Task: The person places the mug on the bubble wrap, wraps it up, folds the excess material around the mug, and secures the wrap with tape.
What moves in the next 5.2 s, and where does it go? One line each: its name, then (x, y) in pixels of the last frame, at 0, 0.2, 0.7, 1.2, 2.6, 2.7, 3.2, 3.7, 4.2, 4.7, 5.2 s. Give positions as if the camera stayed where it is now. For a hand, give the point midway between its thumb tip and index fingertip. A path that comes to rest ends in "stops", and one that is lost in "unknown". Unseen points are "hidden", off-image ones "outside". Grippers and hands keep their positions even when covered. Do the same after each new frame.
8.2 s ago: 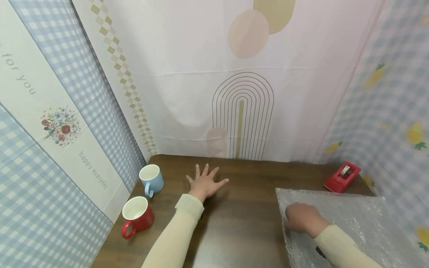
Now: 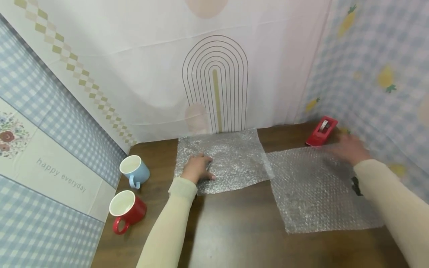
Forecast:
light blue mug: (135, 170) (135, 170) (135, 170) (135, 170) (141, 173) (142, 172) (179, 154) (214, 157) (225, 155) stops
left hand: (215, 168) (216, 168) (215, 168) (212, 167) (140, 165) (142, 163) (181, 146) (217, 149) (229, 148) stops
right hand: (330, 144) (283, 146) (243, 159) (242, 160) (244, 163) (244, 163) (244, 163) (244, 163) (244, 164) (243, 164) (255, 136)

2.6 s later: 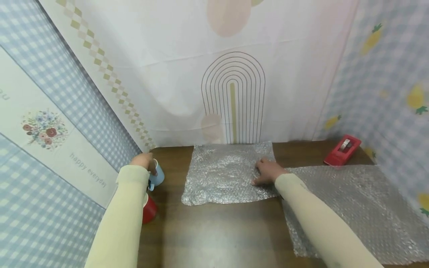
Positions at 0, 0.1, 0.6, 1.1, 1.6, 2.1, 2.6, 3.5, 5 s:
light blue mug: (156, 175) (157, 174) (192, 160) (226, 165) (237, 164) stops
left hand: (155, 167) (158, 165) (195, 152) (229, 158) (241, 158) (239, 161) (239, 160) (237, 155) (235, 157)
right hand: (256, 174) (255, 175) (255, 175) (255, 175) (255, 175) (255, 176) (269, 148) (255, 142) (238, 155)

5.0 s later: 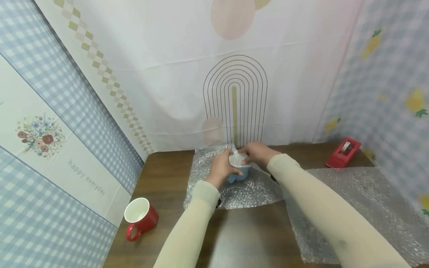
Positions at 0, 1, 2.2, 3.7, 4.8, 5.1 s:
bubble wrap sheet: (238, 183) (232, 181) (244, 176) (241, 176) (238, 172) (242, 174)
left hand: (238, 161) (194, 179) (231, 156) (226, 162) (202, 152) (221, 146)

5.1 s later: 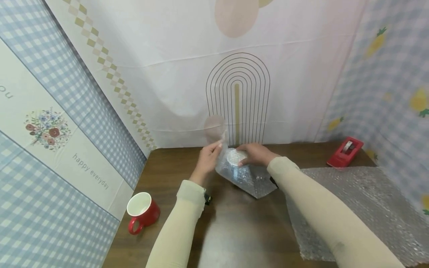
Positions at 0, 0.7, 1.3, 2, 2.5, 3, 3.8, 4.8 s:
left hand: (224, 143) (240, 155) (241, 159) (241, 158) (238, 160) (243, 163) stops

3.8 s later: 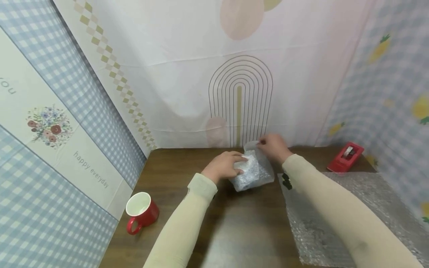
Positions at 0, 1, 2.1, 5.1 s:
right hand: (259, 146) (242, 163) (254, 169) unknown

